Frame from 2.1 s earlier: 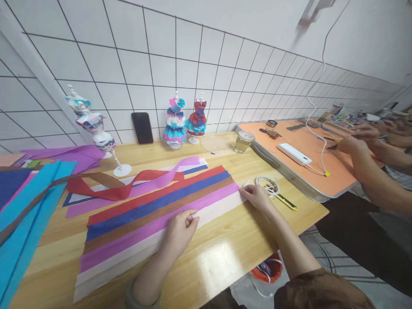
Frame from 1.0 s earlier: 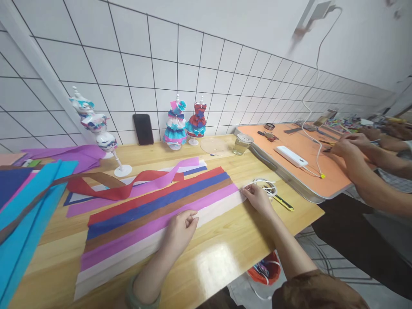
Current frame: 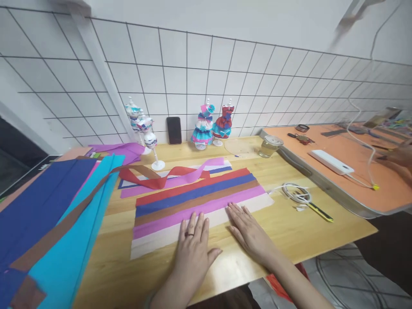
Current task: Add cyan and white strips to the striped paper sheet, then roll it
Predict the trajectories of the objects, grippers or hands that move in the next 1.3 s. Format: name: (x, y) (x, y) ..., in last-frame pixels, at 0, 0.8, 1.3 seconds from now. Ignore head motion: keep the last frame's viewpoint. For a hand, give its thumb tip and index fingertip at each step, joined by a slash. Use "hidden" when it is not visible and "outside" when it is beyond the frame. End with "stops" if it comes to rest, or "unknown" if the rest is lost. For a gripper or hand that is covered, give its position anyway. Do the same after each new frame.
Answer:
left hand: (221, 247)/(210, 220) (163, 267)/(148, 240) (157, 264)/(144, 239)
right hand: (230, 228)/(224, 209) (176, 267)/(166, 241) (224, 232)/(220, 210)

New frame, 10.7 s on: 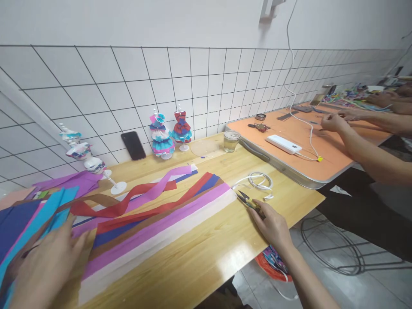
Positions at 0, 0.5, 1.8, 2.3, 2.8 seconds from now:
yellow and black thread snips: (250, 203) (250, 202) (247, 201) (243, 196) (239, 192)
right hand: (251, 210)/(253, 202) (253, 210)/(254, 201) (251, 209)/(250, 201) (247, 204)/(244, 196) (248, 203)/(242, 194)

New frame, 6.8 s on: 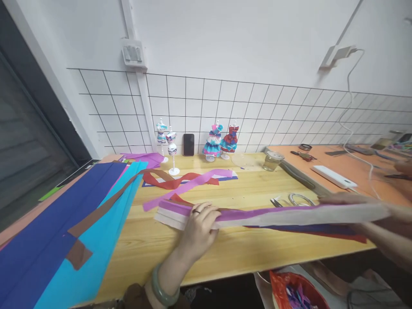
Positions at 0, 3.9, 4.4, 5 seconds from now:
striped paper sheet: (270, 218) outside (302, 173) (213, 180)
left hand: (212, 224)/(224, 216) (300, 219)/(297, 220) (203, 173)/(203, 175) (130, 210)/(134, 209)

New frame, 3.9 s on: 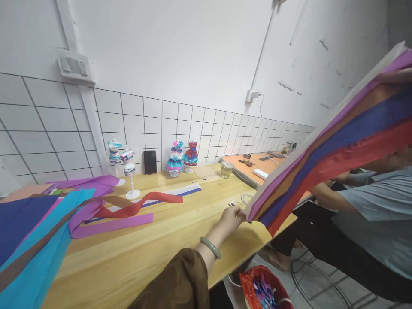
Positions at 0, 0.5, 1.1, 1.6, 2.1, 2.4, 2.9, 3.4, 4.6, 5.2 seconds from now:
striped paper sheet: (325, 154) (241, 179) (174, 198) (179, 257) (174, 255) (174, 255) (174, 255) (174, 255) (181, 255) (182, 255)
left hand: (248, 216)/(246, 217) (165, 192)/(165, 194) (60, 264)/(69, 261) outside (156, 269)/(155, 239) (136, 288)/(141, 249) (149, 295)/(156, 254) (146, 308)/(154, 260) outside/(151, 259) (132, 276)/(134, 245)

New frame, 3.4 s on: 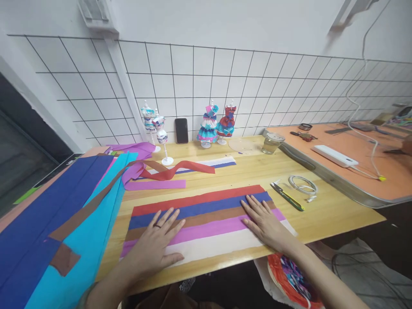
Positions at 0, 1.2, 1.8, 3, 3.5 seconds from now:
striped paper sheet: (205, 224) (212, 224) (214, 226) (212, 223) (219, 220)
left hand: (180, 257)/(186, 222) (179, 258)/(184, 221) (168, 231)/(169, 205) (152, 208)/(149, 211) (145, 219)/(142, 224)
right hand: (245, 222)/(241, 202) (260, 192)/(255, 186) (264, 190)/(263, 193) (279, 190)/(276, 187) (302, 202)/(298, 198)

